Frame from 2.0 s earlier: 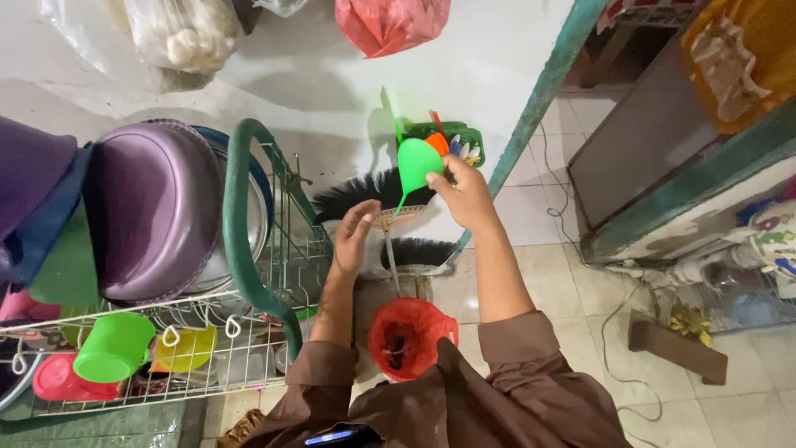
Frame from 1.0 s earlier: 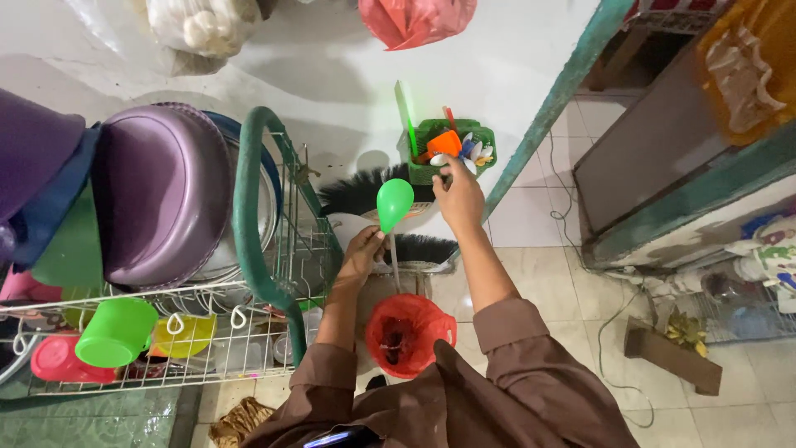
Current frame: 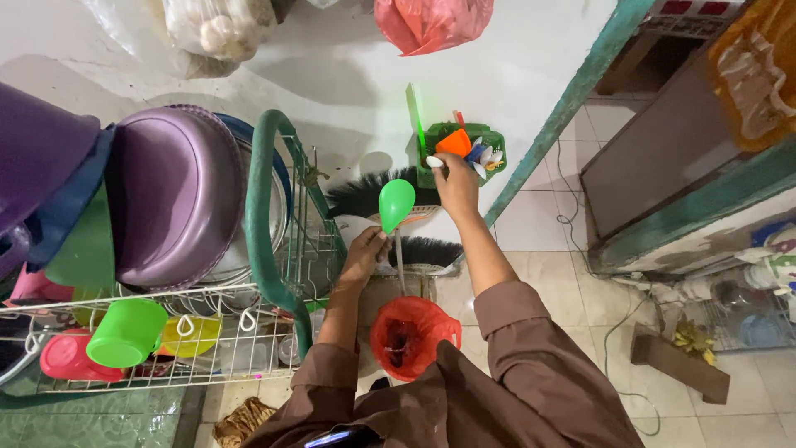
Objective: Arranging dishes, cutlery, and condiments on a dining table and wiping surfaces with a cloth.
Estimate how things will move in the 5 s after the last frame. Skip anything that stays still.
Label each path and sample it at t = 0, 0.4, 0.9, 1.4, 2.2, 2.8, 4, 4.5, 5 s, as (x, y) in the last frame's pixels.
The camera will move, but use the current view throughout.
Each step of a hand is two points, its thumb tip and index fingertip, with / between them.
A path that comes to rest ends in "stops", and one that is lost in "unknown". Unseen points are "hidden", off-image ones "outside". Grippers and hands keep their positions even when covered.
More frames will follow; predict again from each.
green plastic ladle: (394, 212) (390, 209) (383, 207) (381, 205) (389, 207) (389, 205) (471, 236) (565, 353) outside
small white plastic scoop: (435, 162) (450, 150) (467, 139) (434, 160) (434, 160) (434, 160) (434, 160) (434, 160) hidden
metal utensil with brown handle: hidden hidden hidden hidden (448, 144) (490, 150) (480, 261) (538, 374) outside
left hand: (384, 232)/(390, 236) (382, 230)/(388, 238) (376, 230)/(383, 231) (374, 228)/(382, 230) (381, 229)/(387, 231) (382, 229)/(389, 232) (461, 256)/(453, 251) (540, 362)/(535, 349) outside
right hand: (433, 167)/(437, 153) (450, 155)/(455, 148) (473, 139)/(478, 133) (440, 144)/(445, 132) (458, 126)/(463, 125) (513, 112)/(512, 112) (489, 238)/(490, 231) (578, 368)/(576, 358) outside

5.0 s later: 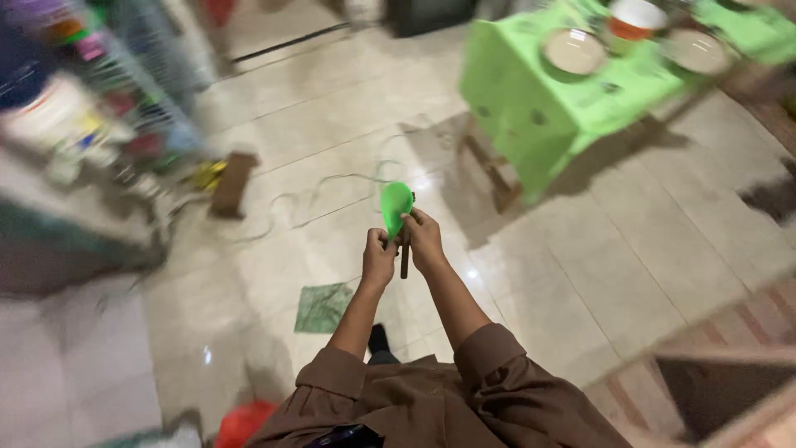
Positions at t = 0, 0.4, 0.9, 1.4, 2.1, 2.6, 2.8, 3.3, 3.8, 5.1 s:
green plastic ladle: (396, 215) (524, 190) (630, 172) (672, 111) (609, 50) (571, 51) (567, 55) (570, 54) (568, 54) (588, 40)
metal utensil with brown handle: (405, 246) (523, 220) (632, 192) (682, 131) (648, 57) (604, 38) (598, 42) (596, 46) (602, 45) (621, 37)
left hand: (398, 235)/(388, 238) (517, 211)/(514, 214) (615, 184)/(612, 193) (663, 127)/(664, 136) (609, 63)/(608, 72) (579, 63)/(580, 69) (574, 65)/(576, 72) (577, 64)/(578, 74) (576, 64)/(577, 72) (552, 54)/(553, 57)
right hand: (404, 213)/(398, 208) (535, 194)/(528, 190) (641, 173)/(633, 172) (682, 117)/(679, 108) (635, 57)/(637, 55) (599, 50)/(599, 47) (596, 48)/(592, 48) (592, 53)/(587, 56) (598, 45)/(593, 50) (609, 53)/(603, 55)

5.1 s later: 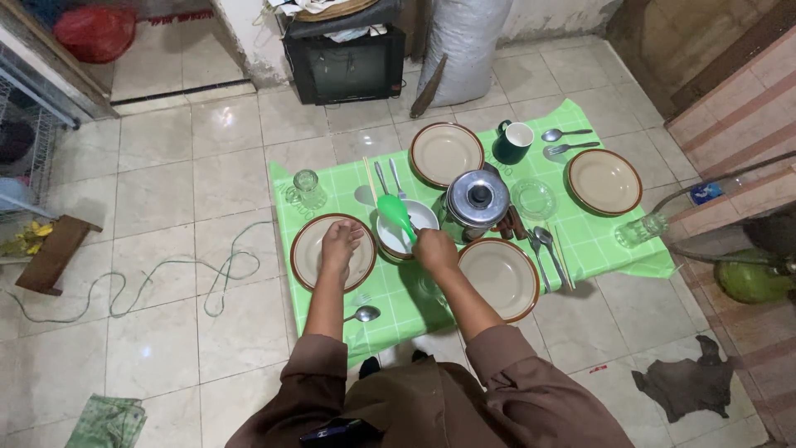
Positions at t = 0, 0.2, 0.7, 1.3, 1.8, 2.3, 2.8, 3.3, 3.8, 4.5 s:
left hand: (348, 221)/(354, 222) (349, 222)/(356, 225) (356, 224)/(362, 226) (341, 229)/(344, 245) (258, 330)/(276, 343) outside outside outside outside outside
right hand: (419, 241)/(417, 238) (423, 244)/(423, 246) (419, 237)/(420, 242) (407, 211)/(409, 208) (314, 256)/(326, 258) outside outside outside outside outside

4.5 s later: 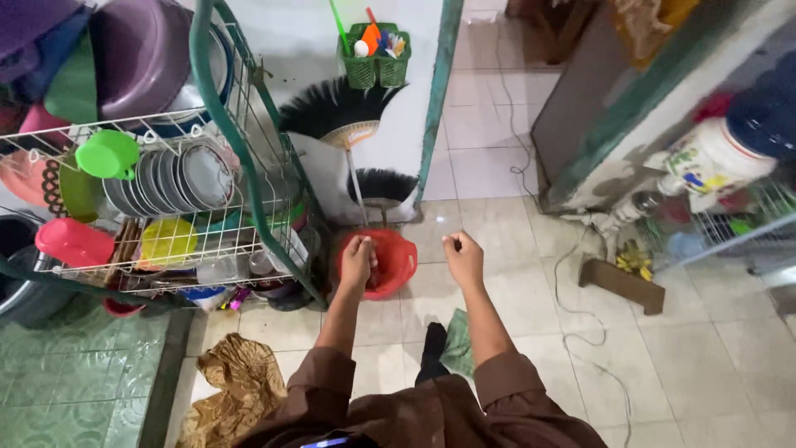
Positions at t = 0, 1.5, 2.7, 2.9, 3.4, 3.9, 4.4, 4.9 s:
bunch of mostly blue straws: (384, 42) (384, 42) (415, 50) (419, 45) outside (421, 4) (406, 74) (383, 100)
left hand: (368, 238)/(374, 244) (362, 142)/(371, 136) (364, 138)/(374, 134) (363, 139)/(373, 136) (361, 140)/(371, 136) (369, 138)/(378, 131) (398, 151)/(407, 151) (384, 159)/(390, 160)
right hand: (444, 236)/(447, 244) (397, 116)/(404, 77) (403, 103)/(403, 93) (403, 97)/(403, 90) (414, 53)/(414, 41) (407, 65)/(403, 60) (395, 104)/(394, 102) (390, 59)/(388, 60)

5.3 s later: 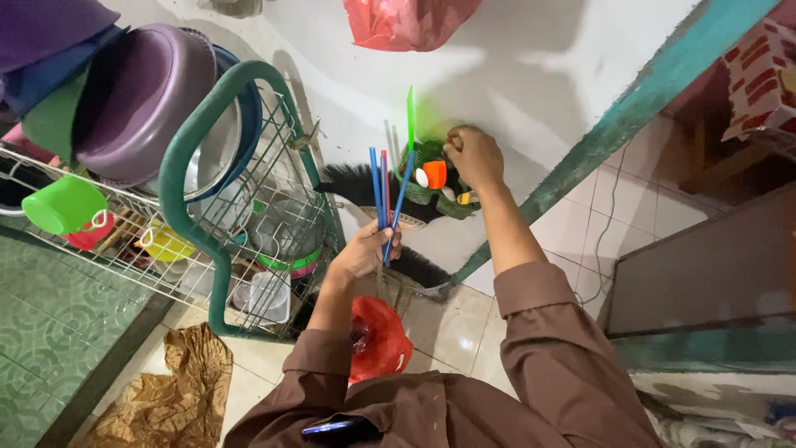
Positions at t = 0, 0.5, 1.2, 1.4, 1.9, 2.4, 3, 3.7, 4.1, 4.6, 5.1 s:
bunch of mostly blue straws: (388, 205) (380, 201) (361, 232) (329, 258) (164, 432) outside outside hidden hidden hidden hidden
red straw: (466, 137) (470, 132) (373, 238) (338, 258) (170, 437) outside outside hidden hidden hidden hidden
left hand: (390, 229)/(395, 229) (388, 227)/(395, 222) (367, 257)/(375, 249) (339, 282)/(345, 276) (196, 440)/(204, 424) outside outside outside unknown
right hand: (446, 147)/(450, 136) (490, 87)/(494, 81) (374, 192)/(375, 190) (330, 215)/(331, 212) (127, 427)/(120, 434) outside outside unknown

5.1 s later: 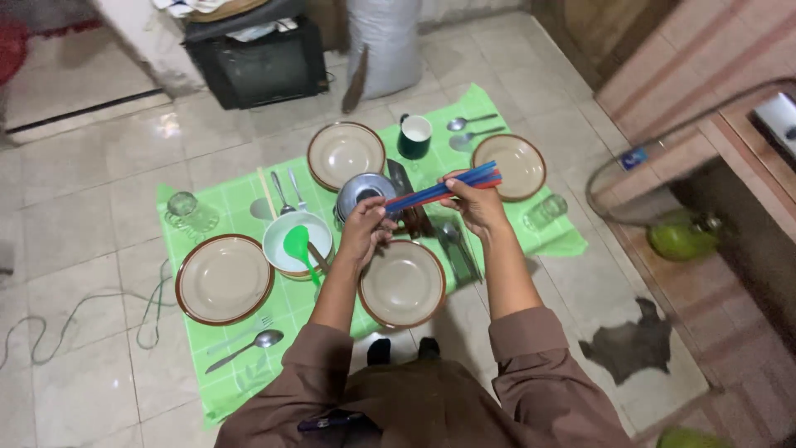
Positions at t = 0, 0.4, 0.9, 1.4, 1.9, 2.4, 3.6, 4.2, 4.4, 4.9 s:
bunch of mostly blue straws: (442, 189) (448, 158) (445, 155) (395, 167) (369, 190) (364, 190) (348, 154) stops
red straw: (444, 195) (451, 164) (446, 162) (399, 171) hidden hidden hidden hidden hidden hidden
steel pot lid with black knob: (366, 197) (372, 195) (371, 195) (330, 183) (333, 184) (333, 183) (360, 181) stops
left hand: (382, 209)/(383, 200) (375, 196)/(367, 189) (372, 199)/(359, 184) (324, 191)/(309, 182) (326, 192)/(313, 184) (328, 190)/(316, 180) (363, 189)/(351, 171) (363, 185)/(351, 169) (361, 183)/(348, 168) (332, 178)/(330, 189)
right hand: (449, 180)/(448, 175) (451, 149)/(450, 145) (451, 145)/(448, 144) (392, 159)/(391, 157) (361, 187)/(370, 188) (358, 190)/(366, 186) (380, 170)/(379, 164) (376, 172)/(375, 164) (375, 171)/(373, 162) (382, 150)/(395, 161)

